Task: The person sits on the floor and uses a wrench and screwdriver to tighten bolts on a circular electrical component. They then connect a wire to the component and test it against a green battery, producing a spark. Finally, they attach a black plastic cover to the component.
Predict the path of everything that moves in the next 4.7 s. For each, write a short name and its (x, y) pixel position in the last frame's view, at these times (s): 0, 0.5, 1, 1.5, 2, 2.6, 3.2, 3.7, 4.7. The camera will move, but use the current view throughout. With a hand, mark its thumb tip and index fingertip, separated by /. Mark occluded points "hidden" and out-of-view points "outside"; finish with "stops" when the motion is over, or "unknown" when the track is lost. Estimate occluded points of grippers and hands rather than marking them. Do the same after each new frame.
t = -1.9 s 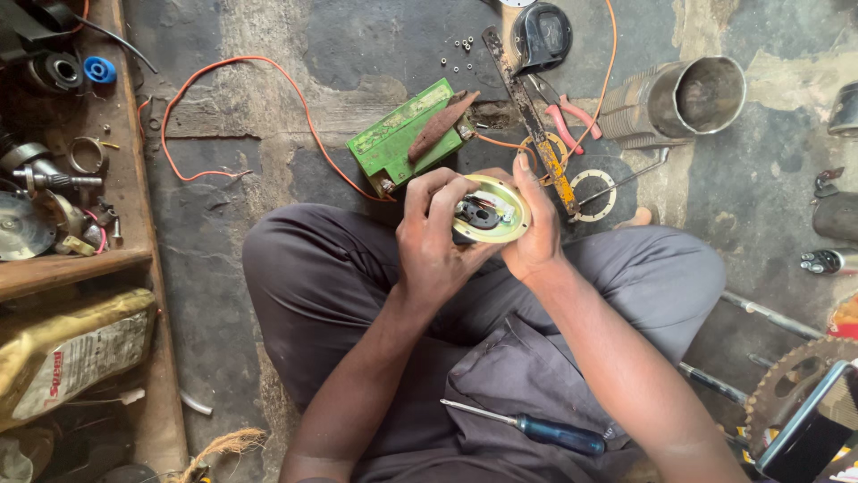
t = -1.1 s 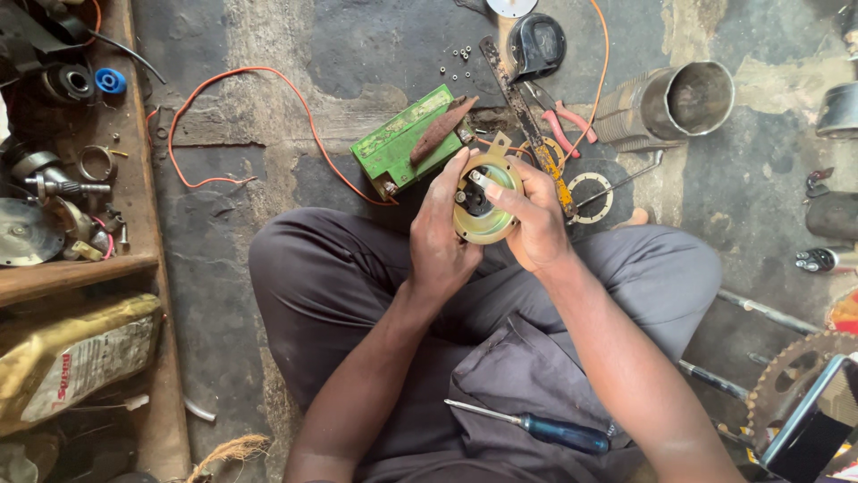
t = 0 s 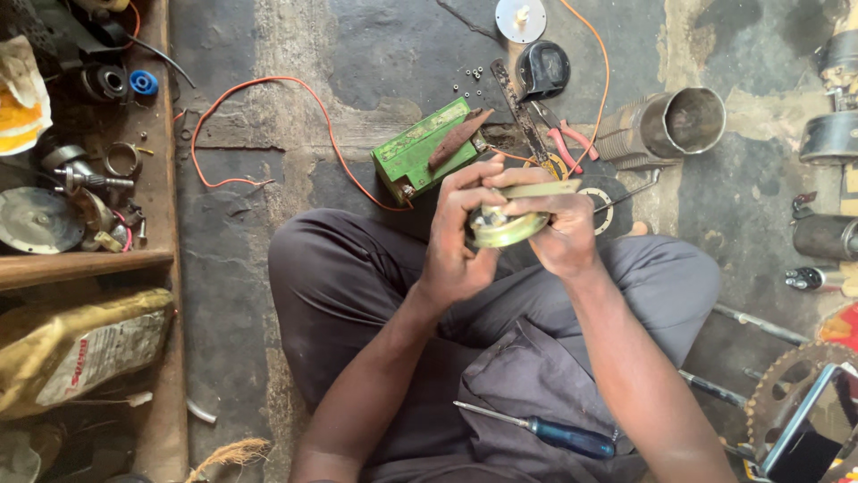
round brass horn body with bracket: (509, 221) (513, 224) (479, 205) (465, 211) (439, 194) (429, 185) (446, 186) (454, 191) (454, 188)
small steel wrench: hidden hidden hidden hidden hidden (512, 187) (507, 169) (491, 185) (483, 193)
left hand: (504, 224)/(495, 198) (511, 229)/(497, 214) (454, 179)/(472, 178) (424, 179)/(449, 178) (378, 173)/(428, 151) (433, 177)/(426, 150) (465, 184)/(444, 157) (473, 191)/(459, 164) (469, 195)/(453, 167)
right hand: (511, 217)/(507, 210) (514, 223)/(507, 213) (498, 213)/(502, 175) (526, 310)/(524, 299) (479, 228)/(466, 221) (513, 187)/(517, 172) (529, 178)/(512, 169) (507, 182)/(495, 182) (492, 198)/(484, 186)

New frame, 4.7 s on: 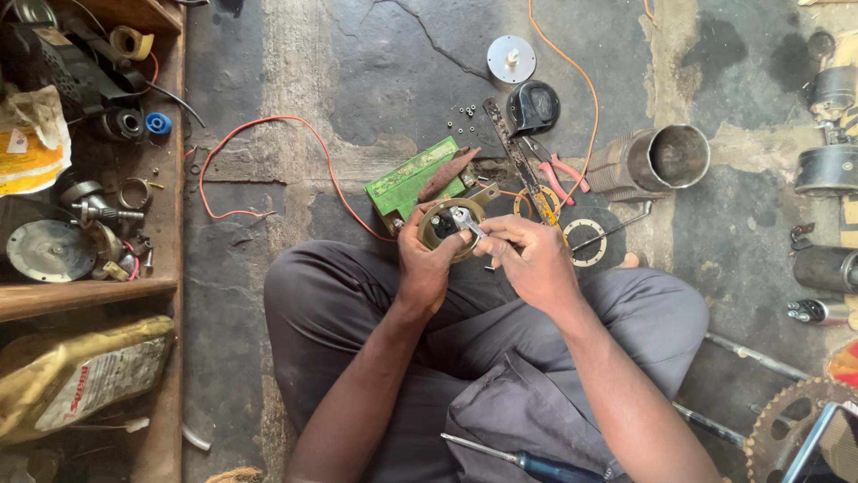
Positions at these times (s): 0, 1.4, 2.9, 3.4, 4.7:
small steel wrench: (479, 233) (468, 245) (467, 236) (464, 245) (459, 254)
right hand: (487, 239)/(480, 227) (473, 258)/(472, 273) (477, 249)/(471, 260) (466, 259)/(463, 274) (460, 268)/(456, 283)

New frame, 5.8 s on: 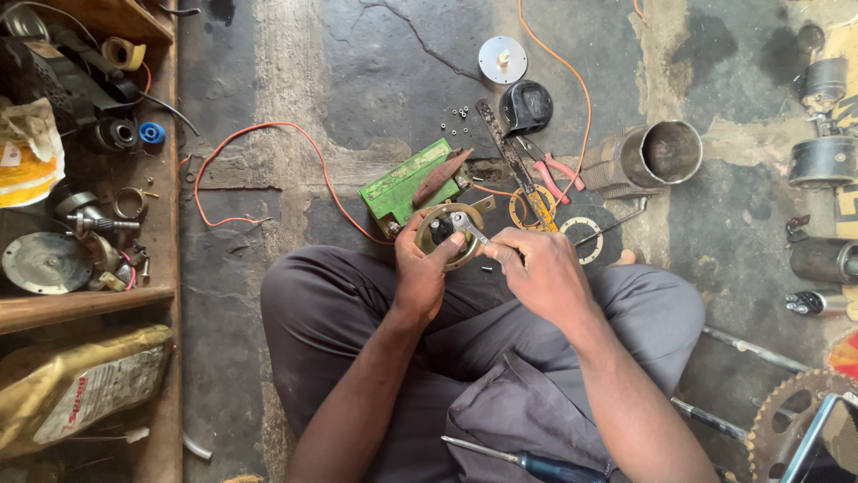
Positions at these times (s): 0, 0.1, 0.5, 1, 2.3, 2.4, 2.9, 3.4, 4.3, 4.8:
round brass horn body with bracket: (449, 235) (450, 235) (448, 234) (444, 231) (399, 228) (399, 228) (408, 216) (468, 235) (460, 257) (453, 259)
small steel wrench: (480, 237) (481, 238) (470, 246) (459, 248) (456, 253) (454, 253) (465, 244) stops
left hand: (460, 237)/(452, 213) (462, 238)/(453, 213) (460, 238)/(445, 214) (459, 235)/(442, 213) (407, 212)/(401, 190) (402, 210)/(400, 189) (359, 210)/(394, 181) (441, 243)/(445, 205) (454, 250)/(432, 239) (450, 254)/(427, 239)
right hand: (489, 246)/(492, 247) (488, 248)/(492, 250) (488, 257)/(478, 262) (464, 264)/(462, 277) (467, 259)/(472, 249) (472, 258)/(472, 245) (455, 243)/(456, 229) (484, 234)/(476, 225) (482, 249)/(472, 236) (472, 253)/(466, 240)

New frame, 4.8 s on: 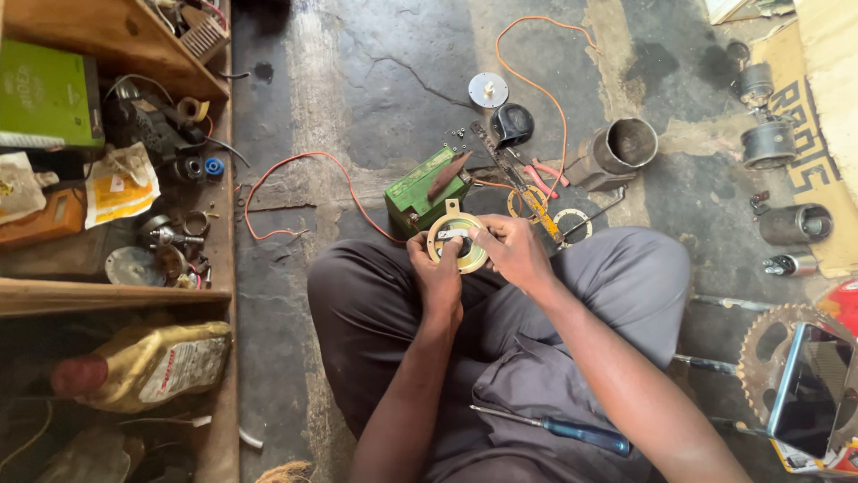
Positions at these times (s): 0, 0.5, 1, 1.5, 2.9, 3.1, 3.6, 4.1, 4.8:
round brass horn body with bracket: (457, 243) (475, 260) (438, 251) (384, 244) (361, 241) (366, 221) (404, 197) (380, 236) (334, 275)
long orange wire: (559, 111) (559, 111) (559, 111) (559, 111) (578, 122) (569, 123) (583, 77) (503, 115) (503, 115)
brown folded sandpaper strip: (449, 174) (449, 174) (446, 180) (485, 256) (472, 265) stops
left hand: (454, 239)/(435, 232) (447, 230)/(456, 226) (413, 228)/(424, 223) (348, 236)/(363, 223) (329, 243)/(347, 206) (334, 234)/(343, 193) (370, 209)/(391, 183) (349, 247)/(355, 215) (285, 291)/(314, 249)
right hand: (472, 231)/(467, 225) (481, 239)/(470, 230) (456, 154)/(467, 140) (480, 248)/(473, 240) (609, 59)/(634, 45) (605, 55)/(602, 47) (622, 88)/(608, 93) (570, 102)/(567, 98) (510, 64)/(500, 33)

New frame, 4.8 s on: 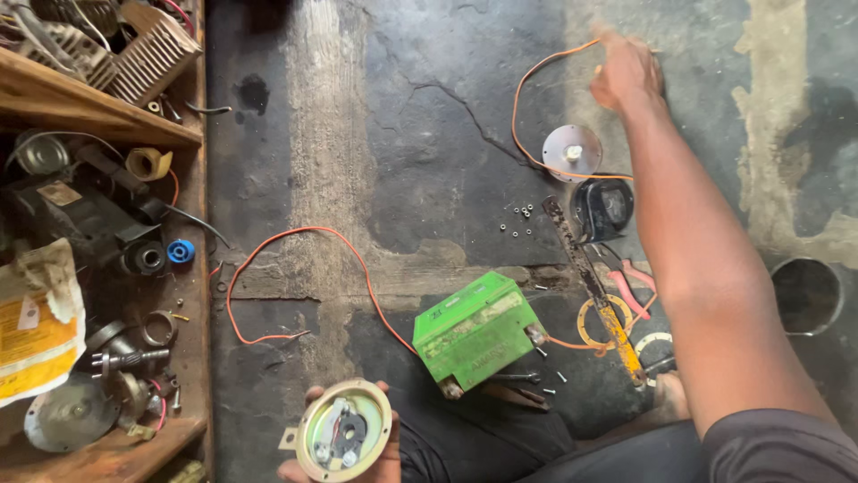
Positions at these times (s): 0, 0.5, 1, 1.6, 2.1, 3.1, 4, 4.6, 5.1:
round brass horn body with bracket: (343, 431) (362, 406) (375, 408) (442, 416) (451, 453) (455, 460) (421, 415) stops
long orange wire: (570, 174) (570, 174) (570, 178) (640, 388) (693, 419) (626, 269) (627, 260) (626, 271) (630, 275)
left hand: (277, 468)/(318, 388) (307, 451)/(332, 374) (324, 450)/(344, 376) (397, 460)/(405, 383) (412, 470)/(415, 430) (451, 453)/(390, 397) (425, 363)/(409, 372) stops
right hand: (603, 73)/(594, 24) (606, 108)/(604, 80) (620, 74)/(621, 68) outside (586, 425)/(580, 380) (486, 399)/(480, 383) (491, 400)/(487, 400) (490, 416)/(488, 392) (491, 424)/(482, 412)

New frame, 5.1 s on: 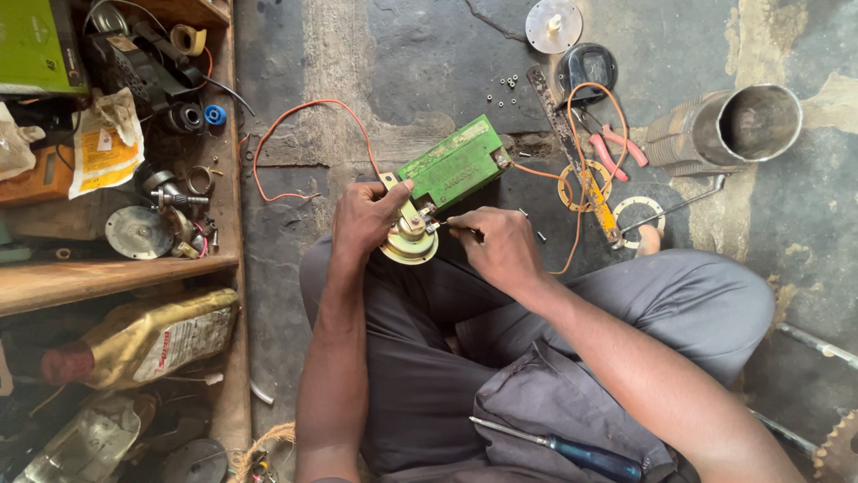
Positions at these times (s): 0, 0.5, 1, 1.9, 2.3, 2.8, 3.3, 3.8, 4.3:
right hand: (458, 230)/(451, 220) (450, 232)/(446, 221) (451, 229)/(445, 218) (456, 247)/(451, 241) (454, 235)/(442, 223) (460, 236)/(440, 225) (465, 233)/(444, 212) (458, 239)/(431, 219) (438, 246)/(424, 225)

